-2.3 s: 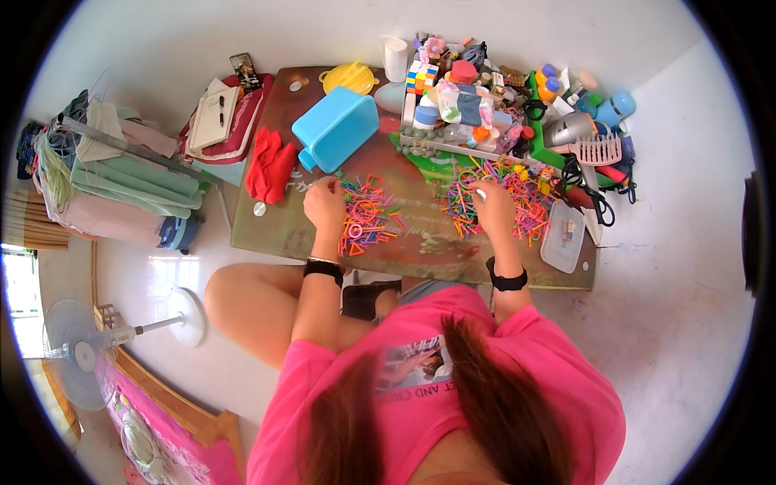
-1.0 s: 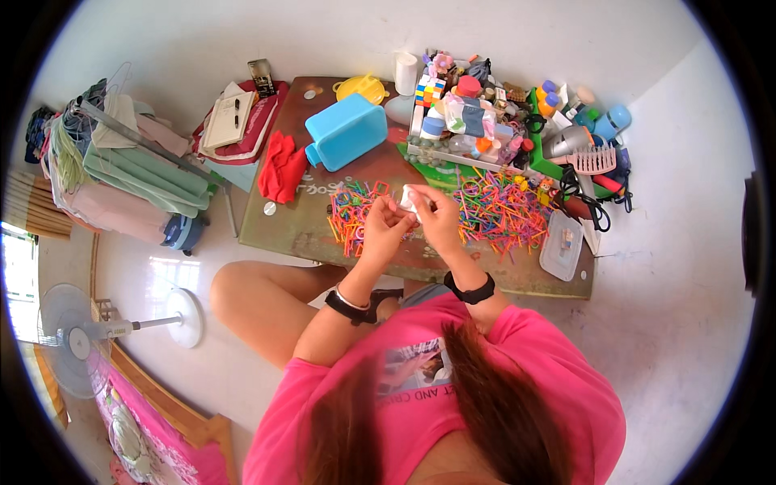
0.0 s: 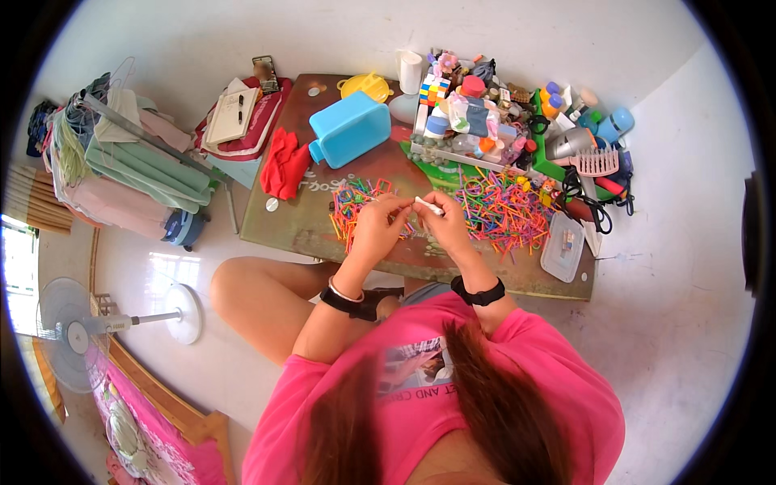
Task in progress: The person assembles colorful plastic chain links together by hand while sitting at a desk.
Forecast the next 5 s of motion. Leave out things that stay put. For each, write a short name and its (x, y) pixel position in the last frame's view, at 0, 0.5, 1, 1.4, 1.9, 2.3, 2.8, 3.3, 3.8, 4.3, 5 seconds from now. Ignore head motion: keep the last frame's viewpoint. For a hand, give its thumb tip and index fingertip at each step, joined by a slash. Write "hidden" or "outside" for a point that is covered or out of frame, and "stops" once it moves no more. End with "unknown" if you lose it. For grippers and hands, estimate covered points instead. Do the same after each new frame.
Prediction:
white wet wipe: (429, 206) (423, 218) (430, 206) (420, 213) (419, 224) (428, 215) (426, 209) (420, 208) (416, 227) (420, 223) (419, 217)
right hand: (415, 207)/(417, 208) (415, 217)/(417, 209) (425, 210)/(421, 205) (417, 215)/(411, 203) (417, 204)/(406, 197) (424, 206)/(413, 200) (424, 206)/(417, 202) (419, 207)/(412, 202) (411, 221)/(420, 216) (414, 216)/(416, 218) (416, 206)/(415, 203)

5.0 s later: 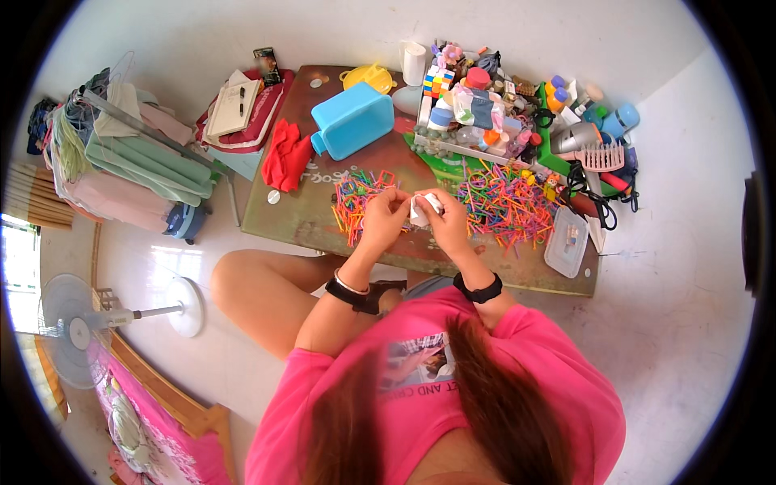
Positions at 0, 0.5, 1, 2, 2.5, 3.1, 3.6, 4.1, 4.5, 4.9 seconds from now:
white wet wipe: (423, 210) (443, 211) (473, 205) (441, 203) (421, 199) (425, 209) (450, 207) (433, 219) stops
small green plastic link: hidden (420, 196) (373, 181) hidden hidden hidden hidden hidden hidden hidden
small green plastic link: hidden hidden hidden hidden hidden hidden (405, 183) (423, 193) (419, 201) (421, 206)
left hand: (411, 201)/(410, 201) (412, 196)/(411, 197) (378, 184)/(375, 181) (383, 179)/(386, 177) (403, 189)/(406, 193) (412, 195)/(404, 194) (402, 189)/(403, 179) (419, 201)/(407, 192) (419, 209)/(409, 199) (420, 214)/(411, 202)
right hand: (420, 198)/(419, 195) (440, 198)/(434, 199) (464, 195)/(464, 194) (445, 198)/(435, 187) (429, 202)/(423, 196) (445, 202)/(439, 199) (455, 189)/(453, 187) (444, 192)/(426, 194) (427, 203)/(422, 202) (432, 194)/(430, 202)

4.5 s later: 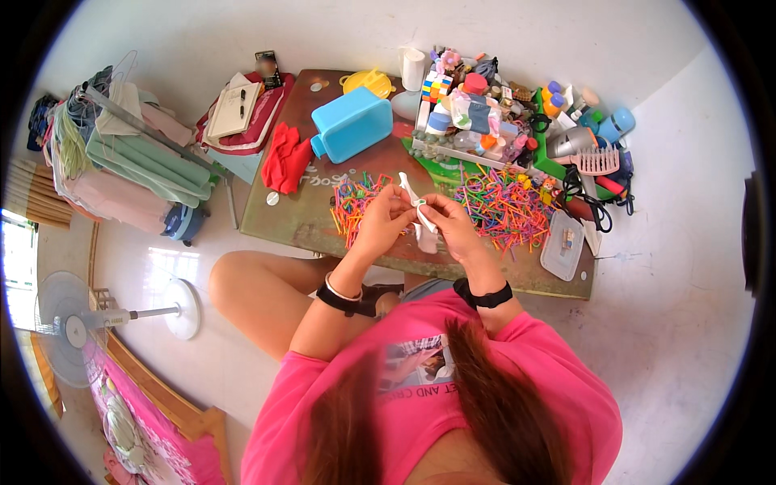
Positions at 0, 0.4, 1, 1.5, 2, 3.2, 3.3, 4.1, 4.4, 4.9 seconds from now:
white wet wipe: (422, 218) (427, 219) (420, 216) (414, 230) (420, 213) (418, 230) (417, 230) (451, 231) (487, 222) (457, 220)
small green plastic link: (416, 204) (418, 209) (410, 199) (413, 200) (415, 200) hidden hidden (392, 194) hidden hidden
left hand: (416, 212)/(406, 202) (417, 217)/(408, 205) (408, 207)/(407, 196) (411, 207)/(410, 203) (409, 206)/(406, 204) (409, 205)/(409, 202) (408, 206)/(408, 202) (391, 199)/(391, 199) (339, 186)/(334, 185) (346, 181)/(343, 179)
right hand: (424, 206)/(418, 204) (429, 197)/(427, 205) (422, 201)/(421, 204) (421, 203)/(418, 209) (429, 197)/(426, 197) (417, 209)/(412, 211) (417, 210)/(411, 211) (443, 211)/(445, 214) (484, 205)/(495, 210) (459, 211)/(459, 209)

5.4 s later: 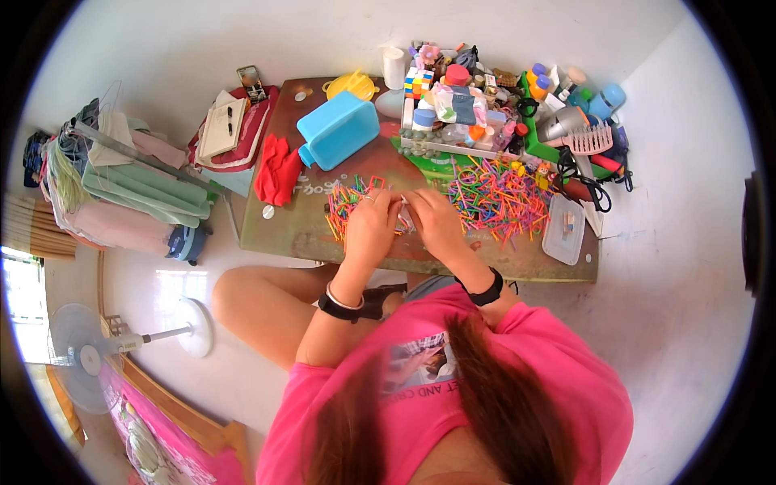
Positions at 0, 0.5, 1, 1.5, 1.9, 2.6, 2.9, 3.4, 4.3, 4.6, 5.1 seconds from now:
white wet wipe: (409, 213) (407, 215) (414, 219) (417, 214) (417, 230) (420, 221) (418, 230) (422, 224) (428, 217) (411, 230) (422, 221)
blue plastic ring: hidden (406, 195) (408, 205) (414, 205) (420, 205) (415, 200) (413, 198) (412, 200) (409, 210) (409, 206) (409, 200)
left hand: (396, 204)/(395, 195) (398, 201)/(396, 196) (401, 213)/(400, 206) (409, 215)/(408, 207) (413, 214)/(413, 206) (407, 215)/(405, 209) (402, 206)/(401, 200) (407, 208)/(407, 206) (399, 215)/(401, 201) (399, 215)/(405, 196) (407, 215)/(409, 194)
right hand: (410, 207)/(407, 192) (406, 200)/(402, 198) (419, 210)/(415, 197) (421, 203)/(417, 194) (416, 206)/(411, 198) (422, 211)/(418, 199) (417, 208)/(414, 201) (420, 206)/(423, 201) (430, 200)/(426, 200) (411, 213)/(408, 211) (430, 201)/(423, 196)

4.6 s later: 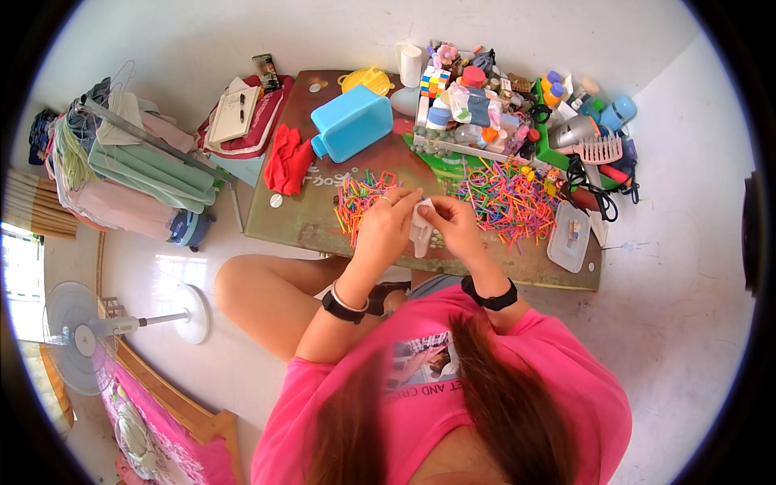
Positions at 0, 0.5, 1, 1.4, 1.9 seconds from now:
white wet wipe: (421, 227) (432, 218) (421, 202) (432, 197) (425, 194)
left hand: (410, 211)/(418, 192) (419, 210)/(422, 190) (409, 194)/(420, 187) (412, 195)/(425, 192) (421, 203)/(424, 190)
right hand: (422, 209)/(418, 207) (441, 198)/(435, 194) (423, 205)/(418, 183) (441, 205)/(435, 187) (437, 204)/(430, 188)

